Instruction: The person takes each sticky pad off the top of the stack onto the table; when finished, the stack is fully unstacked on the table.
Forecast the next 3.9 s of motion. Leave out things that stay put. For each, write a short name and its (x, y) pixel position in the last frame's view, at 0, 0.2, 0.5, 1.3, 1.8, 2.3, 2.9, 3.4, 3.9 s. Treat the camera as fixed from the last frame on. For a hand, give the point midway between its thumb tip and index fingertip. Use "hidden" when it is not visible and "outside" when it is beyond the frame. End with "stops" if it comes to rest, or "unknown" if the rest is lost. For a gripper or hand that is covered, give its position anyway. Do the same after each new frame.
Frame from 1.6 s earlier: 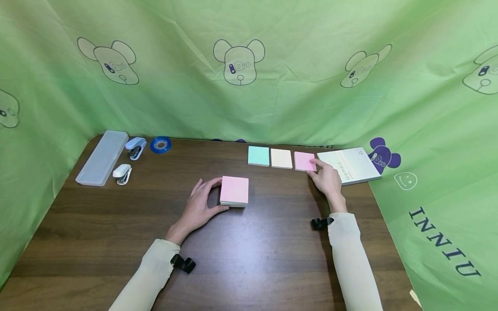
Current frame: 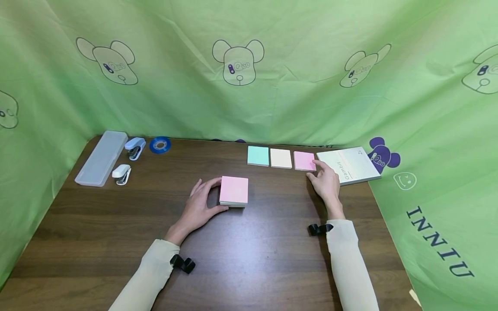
right hand: (316, 167) (315, 167) (312, 166) (300, 166) (289, 167) (279, 170) (267, 176) (249, 187) (244, 193)

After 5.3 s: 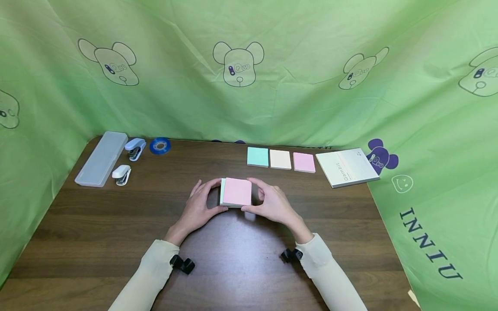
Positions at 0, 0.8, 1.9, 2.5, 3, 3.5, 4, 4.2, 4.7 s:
pink sticky pad: (237, 192) (242, 191) (264, 178) (262, 183) (260, 182) (260, 181) (259, 179) stops
right hand: (248, 195) (252, 194) (273, 182) (271, 185) (270, 183) (271, 183) (268, 180) stops

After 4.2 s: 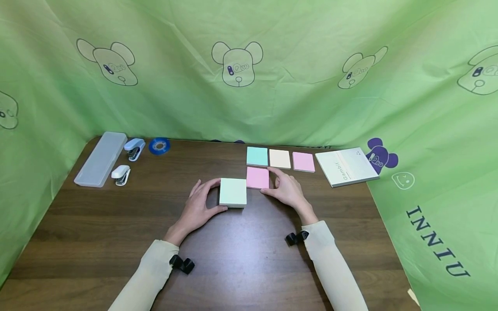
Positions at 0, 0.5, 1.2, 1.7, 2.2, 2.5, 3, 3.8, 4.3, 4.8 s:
right hand: (267, 178) (266, 178) (267, 178) (267, 178) (268, 179) (268, 180) (267, 177) (255, 183) (246, 192) (244, 193)

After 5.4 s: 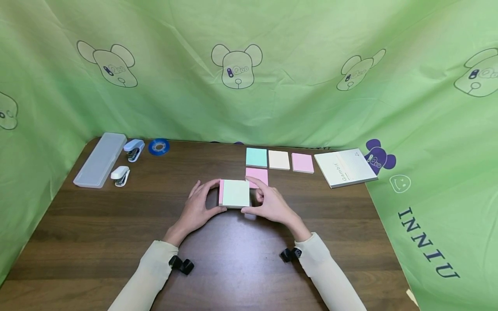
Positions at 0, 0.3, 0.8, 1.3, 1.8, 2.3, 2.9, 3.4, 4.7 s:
pale green sticky pad: (236, 193) (237, 193) (240, 193) (243, 193) (251, 192) (265, 188) (279, 185) (284, 187) (282, 180)
right hand: (246, 195) (246, 196) (249, 198) (252, 197) (260, 197) (274, 192) (288, 189) (293, 189) (292, 182)

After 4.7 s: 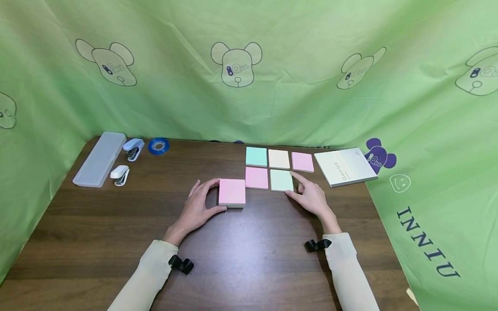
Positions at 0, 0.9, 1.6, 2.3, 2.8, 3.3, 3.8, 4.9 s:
right hand: (292, 182) (291, 182) (287, 181) (268, 186) (253, 194) (245, 194) (245, 194) (247, 197)

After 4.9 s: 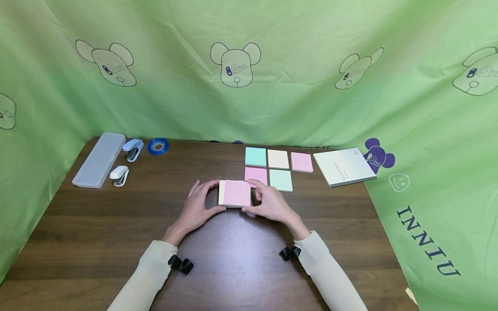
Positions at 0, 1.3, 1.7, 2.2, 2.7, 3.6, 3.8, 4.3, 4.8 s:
pink sticky pad: (237, 193) (263, 191) (276, 187) (289, 187) (301, 188) (307, 189) (306, 188) (305, 183) (305, 183)
right hand: (247, 197) (272, 195) (286, 192) (298, 191) (310, 191) (318, 192) (318, 192) (318, 187) (316, 186)

